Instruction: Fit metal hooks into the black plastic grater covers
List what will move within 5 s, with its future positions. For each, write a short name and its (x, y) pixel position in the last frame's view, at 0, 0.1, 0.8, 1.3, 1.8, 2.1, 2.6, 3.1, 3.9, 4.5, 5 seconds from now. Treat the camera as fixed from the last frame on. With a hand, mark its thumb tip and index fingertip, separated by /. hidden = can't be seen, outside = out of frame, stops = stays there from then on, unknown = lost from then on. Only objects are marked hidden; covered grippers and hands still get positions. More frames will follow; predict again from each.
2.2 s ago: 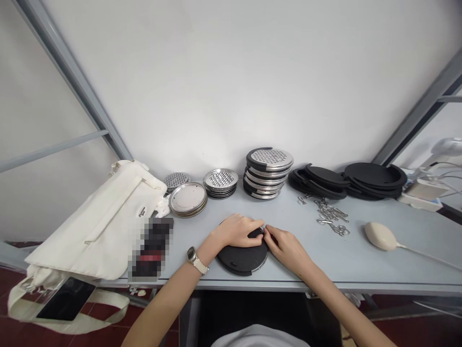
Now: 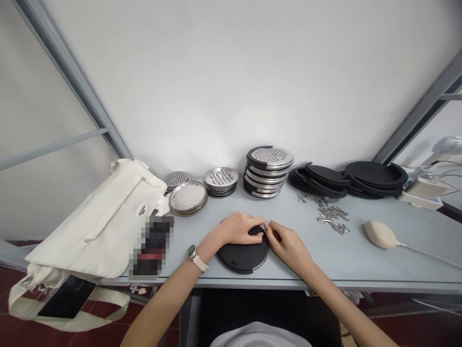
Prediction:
left hand: (260, 234)/(259, 232) (261, 234)/(259, 232) (260, 233)/(260, 227) (259, 233)/(258, 228) (260, 233)/(257, 227) (260, 233)/(257, 226) (262, 235)/(258, 229) (261, 234)/(263, 222) (261, 234)/(257, 227) stops

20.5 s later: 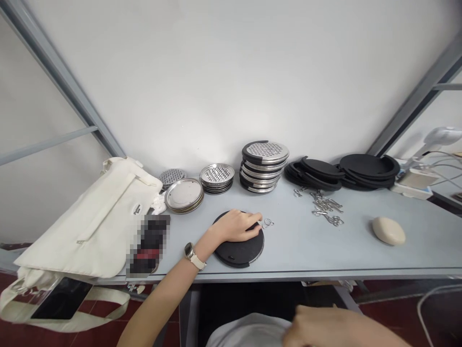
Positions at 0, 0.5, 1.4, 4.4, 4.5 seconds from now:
white charging cable: (426, 297) (440, 296) (326, 292) (306, 262) (306, 262)
left hand: (259, 227)/(260, 223) (261, 224)/(261, 213) (141, 306)/(148, 299) unknown
right hand: outside outside (136, 299)/(135, 290) (189, 228)/(190, 226) (219, 218)/(217, 221)

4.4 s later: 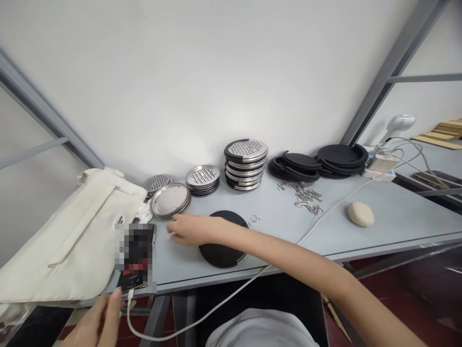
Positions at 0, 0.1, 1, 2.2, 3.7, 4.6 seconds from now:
small metal hook: (254, 220) (254, 219) (250, 216) (248, 216) (244, 217) (243, 219)
right hand: (174, 236)/(175, 234) (204, 221)/(201, 225) (254, 218)/(253, 219) (249, 216)/(246, 217) (250, 218)/(244, 214) (248, 222)/(238, 217)

